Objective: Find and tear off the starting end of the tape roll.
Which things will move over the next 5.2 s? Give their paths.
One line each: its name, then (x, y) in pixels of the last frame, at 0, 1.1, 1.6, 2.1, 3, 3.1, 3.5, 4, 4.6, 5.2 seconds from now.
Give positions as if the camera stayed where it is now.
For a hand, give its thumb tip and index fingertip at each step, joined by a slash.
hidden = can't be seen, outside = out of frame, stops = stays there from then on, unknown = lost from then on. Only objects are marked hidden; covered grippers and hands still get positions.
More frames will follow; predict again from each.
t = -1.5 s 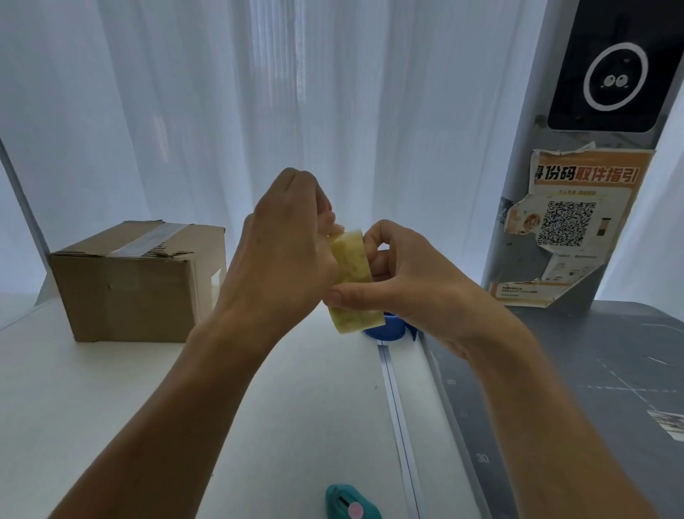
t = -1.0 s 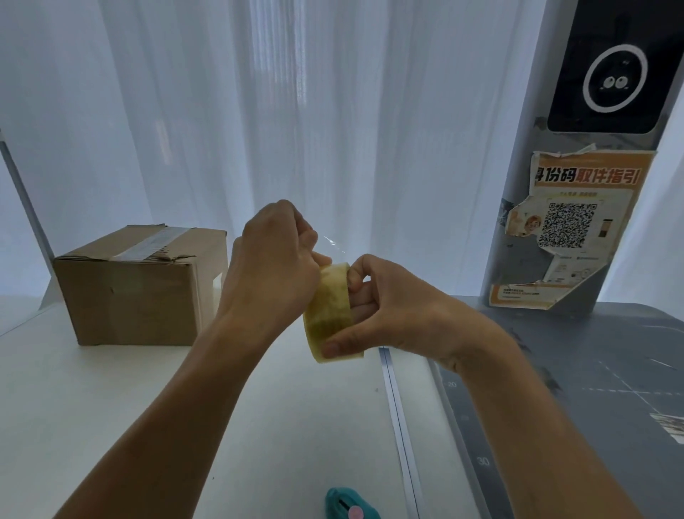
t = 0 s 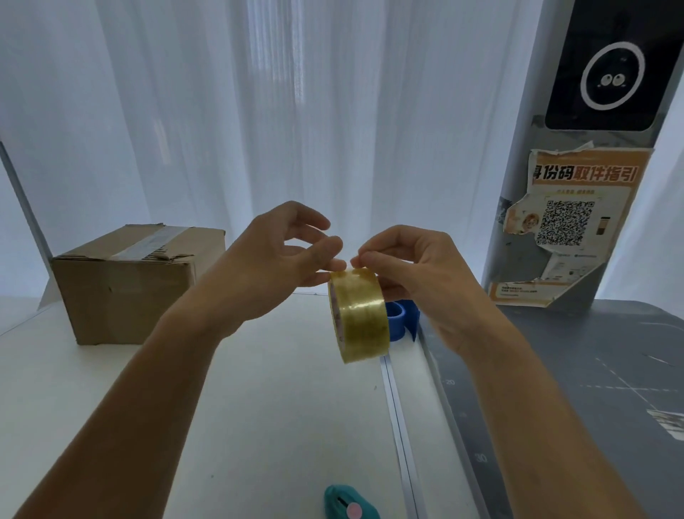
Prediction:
yellowish clear tape roll: (359, 315) (382, 323) (390, 334) (372, 329) (348, 314) (347, 320) (363, 309) (333, 310) (341, 295) (349, 281)
left hand: (342, 238)/(334, 228) (350, 253)/(351, 246) (352, 256)/(362, 254) (345, 263)/(358, 254) (344, 257)/(351, 257) (347, 260)/(352, 259) (321, 232)/(322, 286) (336, 255)/(332, 278) (305, 253)/(327, 268) (313, 254)/(312, 256)
right hand: (360, 254)/(361, 254) (383, 244)/(378, 239) (403, 246)/(387, 242) (401, 244)/(389, 252) (351, 254)/(359, 253) (350, 259)/(357, 258) (366, 254)/(370, 254) (340, 282)/(343, 278) (359, 287)/(359, 255) (373, 282)/(370, 272)

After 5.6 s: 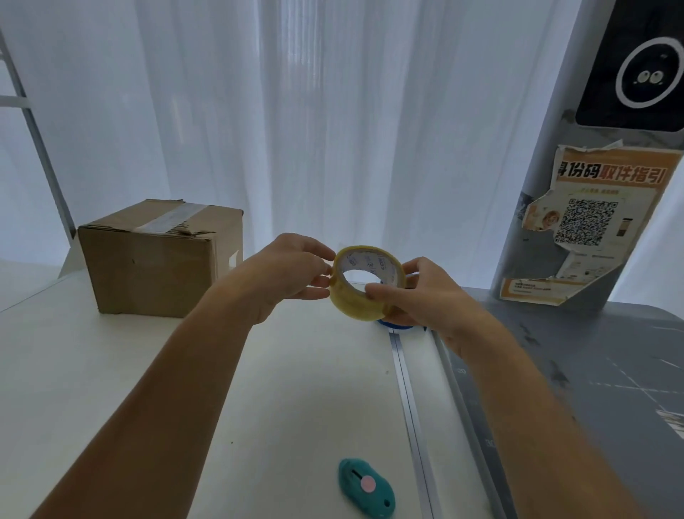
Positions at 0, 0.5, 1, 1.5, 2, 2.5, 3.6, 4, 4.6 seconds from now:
yellowish clear tape roll: (367, 282) (343, 294) (337, 320) (338, 320) (344, 297) stops
small teal box cutter: (367, 488) (367, 488) (367, 488) (367, 488) (367, 488) (367, 488) (314, 333) (299, 311) (282, 306)
left hand: (321, 271)/(335, 263) (316, 278)/(326, 273) (311, 314)/(313, 306) (307, 295)/(311, 283) (315, 299)/(325, 296) (349, 330)/(354, 329) (262, 350)/(274, 333) (274, 361)/(260, 317) (263, 360)/(262, 322)
right hand: (363, 287)/(388, 278) (366, 275)/(363, 285) (359, 307)/(364, 313) (342, 331)/(344, 302) (346, 337)/(329, 296) (353, 381)/(351, 376) (316, 331)/(309, 313) (298, 323)/(299, 301) (280, 308)/(293, 299)

